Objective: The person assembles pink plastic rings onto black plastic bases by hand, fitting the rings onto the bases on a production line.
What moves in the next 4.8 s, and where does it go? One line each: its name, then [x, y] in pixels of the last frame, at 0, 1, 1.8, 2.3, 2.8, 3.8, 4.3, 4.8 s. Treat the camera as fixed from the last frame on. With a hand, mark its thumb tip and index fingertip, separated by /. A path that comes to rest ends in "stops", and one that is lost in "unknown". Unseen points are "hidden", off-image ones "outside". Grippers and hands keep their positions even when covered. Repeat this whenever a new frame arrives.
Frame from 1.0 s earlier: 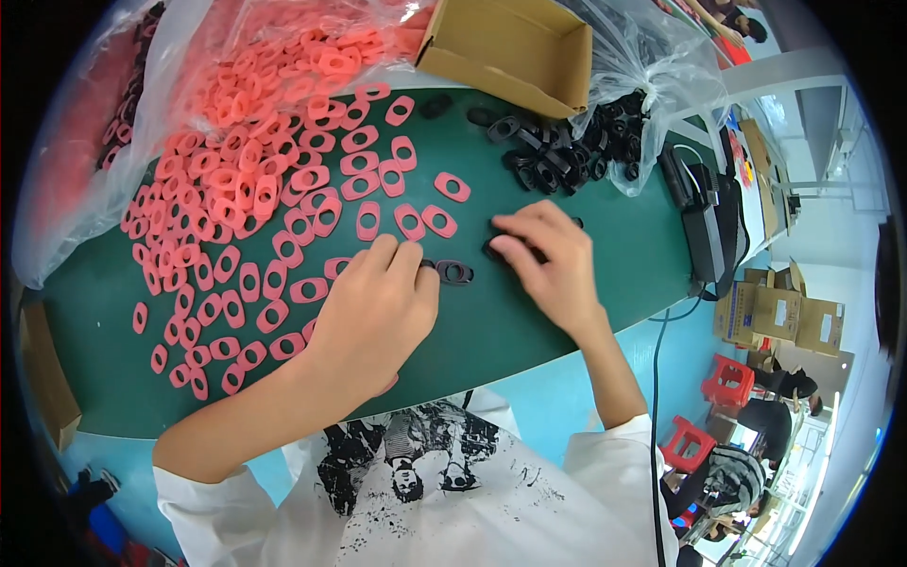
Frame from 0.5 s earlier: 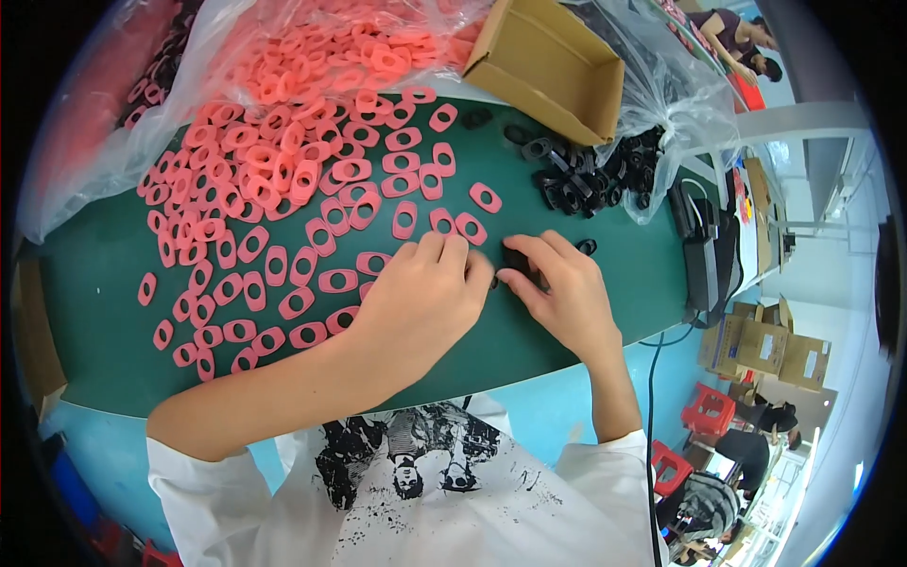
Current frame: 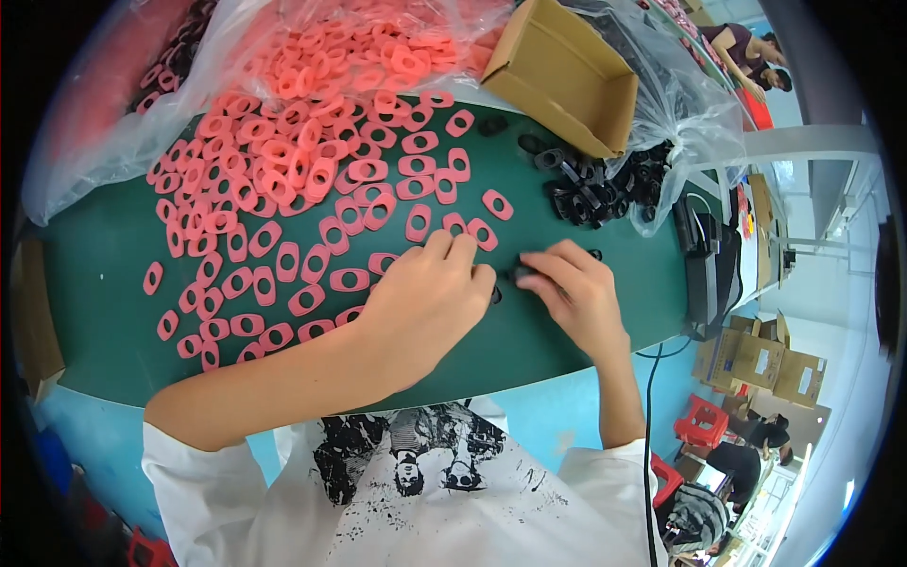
black plastic base: [523, 272] [485, 235] [529, 249] [519, 253] stops
black plastic base: [594, 255] [594, 255] [594, 255] [582, 262] [538, 260] [506, 207] [497, 205] [505, 210]
left hand: [438, 307]/[455, 288] [455, 322]/[481, 290] [438, 310]/[458, 283] [454, 310]/[483, 287] [454, 352]/[477, 329] [461, 356]/[477, 335] [464, 351]/[482, 330] [470, 329]/[493, 310]
right hand: [528, 286]/[521, 262] [483, 254]/[490, 239] [517, 267]/[522, 255] [574, 279]/[590, 256] [538, 276]/[546, 263] [515, 202]/[522, 206] [510, 201]/[517, 203] [579, 227]/[592, 216]

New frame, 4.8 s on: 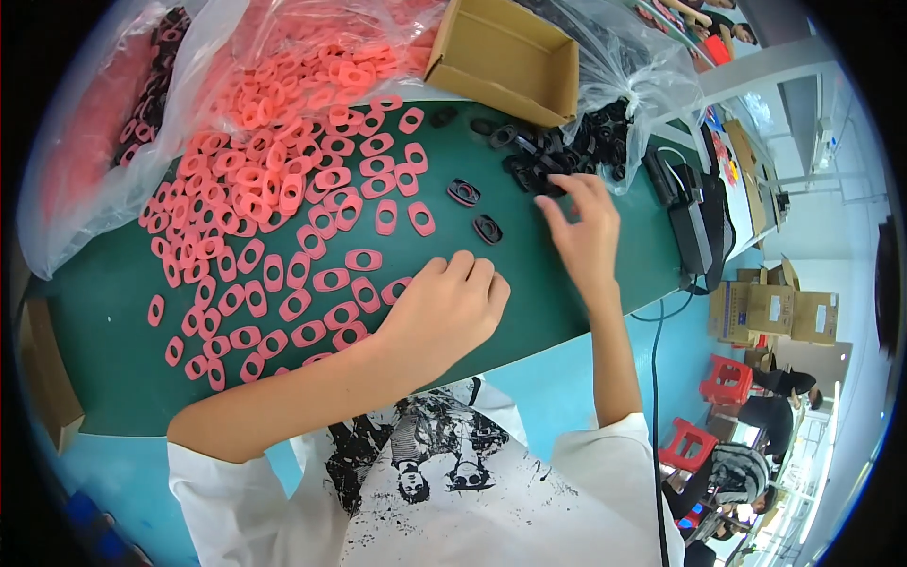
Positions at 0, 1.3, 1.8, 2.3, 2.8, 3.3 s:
black plastic base: [550, 186] [444, 206] [435, 223] [424, 222] hidden hidden
black plastic base: hidden hidden [539, 199] [530, 217] [528, 233] [432, 302]
left hand: [457, 312]/[475, 289] [384, 188]/[392, 160] [412, 235]/[432, 209] [408, 232]/[416, 218] [412, 226]/[417, 219] [428, 238]/[439, 223]
right hand: [547, 198]/[557, 184] [456, 203]/[439, 186] [545, 190]/[539, 173] [538, 227]/[540, 202] [533, 248]/[530, 220] [456, 310]/[435, 285]

